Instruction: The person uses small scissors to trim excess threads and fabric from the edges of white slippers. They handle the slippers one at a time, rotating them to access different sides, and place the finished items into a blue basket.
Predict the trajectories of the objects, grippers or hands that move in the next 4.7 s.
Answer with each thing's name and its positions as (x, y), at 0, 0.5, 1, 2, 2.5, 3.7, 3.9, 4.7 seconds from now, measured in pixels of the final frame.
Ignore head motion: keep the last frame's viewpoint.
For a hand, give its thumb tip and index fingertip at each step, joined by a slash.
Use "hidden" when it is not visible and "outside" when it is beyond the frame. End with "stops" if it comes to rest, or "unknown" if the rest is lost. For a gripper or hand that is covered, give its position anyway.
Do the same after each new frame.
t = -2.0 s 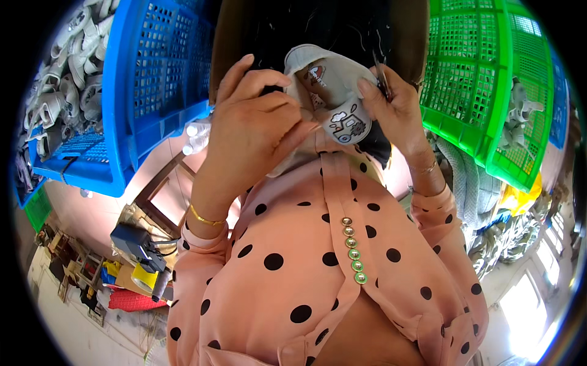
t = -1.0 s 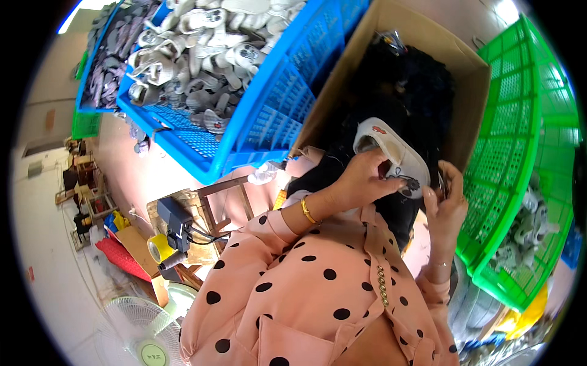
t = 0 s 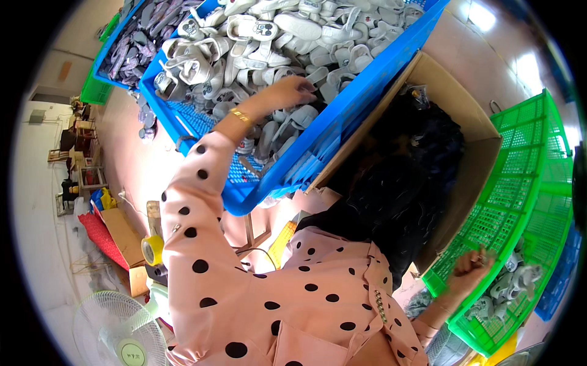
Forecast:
white child's slipper with tractor print: hidden (328, 70) (381, 181) (431, 252) (387, 262) stops
small metal thread scissors: (481, 259) (436, 231) (396, 230) (434, 239) (410, 263) (401, 258) (399, 257) (395, 255)
left hand: (316, 98)/(313, 93) (316, 58)/(315, 61) (373, 149)/(368, 144) (415, 357)/(434, 358) (376, 277)/(380, 270) (395, 237)/(393, 243) (395, 238)/(394, 243) (388, 257)/(393, 248)
right hand: (494, 255)/(483, 246) (431, 228)/(420, 231) (377, 230)/(406, 193) (420, 240)/(419, 254) (400, 258)/(394, 278) (393, 264)/(408, 270) (391, 261)/(404, 267) (397, 259)/(390, 260)

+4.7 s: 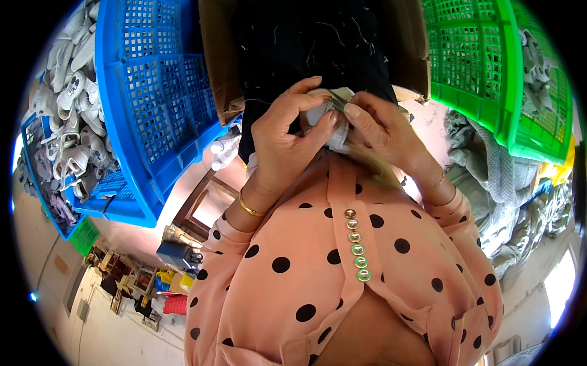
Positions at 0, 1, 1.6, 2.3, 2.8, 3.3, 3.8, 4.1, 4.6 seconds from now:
white child's slipper with tractor print: (332, 124) (327, 125) (343, 121) (341, 116) (342, 118) (342, 118) (342, 117) (343, 118) (338, 120)
small metal thread scissors: (343, 103) (335, 97) (352, 82) (377, 80) (378, 89) (379, 89) (376, 89) (375, 91) (374, 94)
left hand: (332, 115)/(324, 99) (315, 90)/(305, 99) (307, 75)/(315, 85) (298, 97)/(291, 61) (320, 95)/(325, 98) (324, 103)/(320, 85) (323, 105)/(323, 102) (323, 116)/(320, 114) (313, 95)/(315, 101)
right hand: (345, 108)/(346, 114) (336, 111)/(362, 106) (338, 105)/(340, 75) (354, 92)/(362, 71) (353, 100)/(361, 77) (352, 100)/(361, 81) stops

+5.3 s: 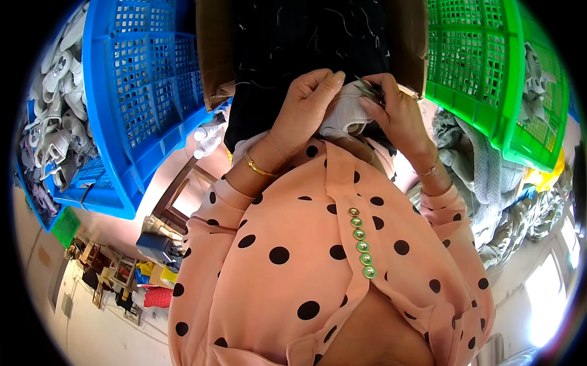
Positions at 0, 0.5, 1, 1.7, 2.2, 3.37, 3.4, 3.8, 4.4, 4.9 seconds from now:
white child's slipper with tractor print: (347, 112) (349, 124) (335, 112) (317, 155) (316, 157) (313, 158) (313, 158) (314, 158) (316, 159) (329, 152)
small metal thread scissors: (370, 91) (359, 94) (341, 55) (360, 111) (350, 105) (336, 125) (335, 125) (333, 125) (332, 123) (349, 87)
left hand: (340, 75)/(336, 101) (346, 82)/(339, 104) (304, 123)/(315, 97) (317, 103)/(320, 112) (310, 93)/(322, 110) (309, 105)/(317, 112) (308, 106)/(317, 113) (309, 106)/(316, 114) (313, 108)/(316, 115) (323, 128)/(309, 126)
right hand: (357, 100)/(373, 83) (357, 107)/(383, 95) (335, 62)/(361, 61) (332, 123)/(332, 113) (328, 124)/(337, 112) (334, 141)/(368, 126) (334, 141)/(368, 127) (331, 137)/(365, 126) (331, 135)/(365, 121) (326, 104)/(334, 108)

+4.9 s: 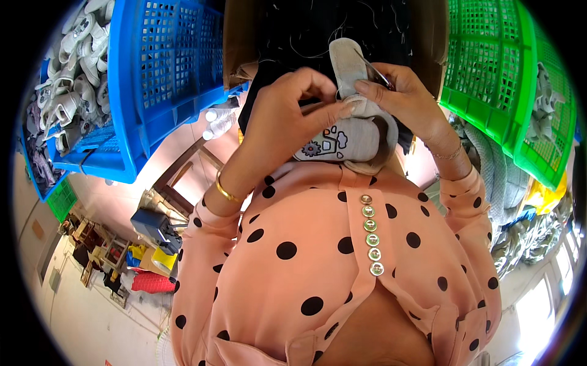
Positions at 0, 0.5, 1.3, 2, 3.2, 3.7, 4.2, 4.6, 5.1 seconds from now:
white child's slipper with tractor print: (350, 134) (349, 132) (359, 116) (370, 112) (360, 112) (361, 114) stops
small metal thread scissors: (376, 72) (386, 78) (376, 67) (383, 36) (392, 72) (393, 75) (407, 53) (409, 69) (378, 74)
left hand: (348, 107)/(333, 105) (286, 64)/(281, 43) (342, 69)/(342, 72) (340, 71)/(340, 76) (356, 58)/(366, 65) (360, 59)/(370, 69) (354, 56)/(366, 70) (364, 60)/(373, 77) (369, 60)/(373, 81)
right hand: (353, 85)/(358, 92) (362, 89)/(357, 94) (366, 83)/(394, 73) (378, 48)/(384, 57) (386, 86)/(423, 82) (388, 86)/(425, 89) (401, 67)/(408, 71) (393, 92)/(409, 74) (368, 85)/(386, 71)

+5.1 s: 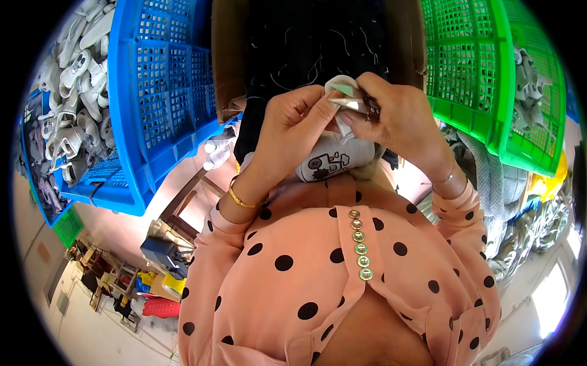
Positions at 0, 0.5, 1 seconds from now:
white child's slipper with tractor print: (339, 146) (341, 140) (343, 109)
small metal thread scissors: (353, 101) (371, 70) (383, 62)
left hand: (338, 92)/(347, 110) (339, 92)/(345, 102) (326, 96)/(323, 67)
right hand: (345, 112)/(360, 96) (349, 82)/(351, 87) (361, 74)/(359, 80)

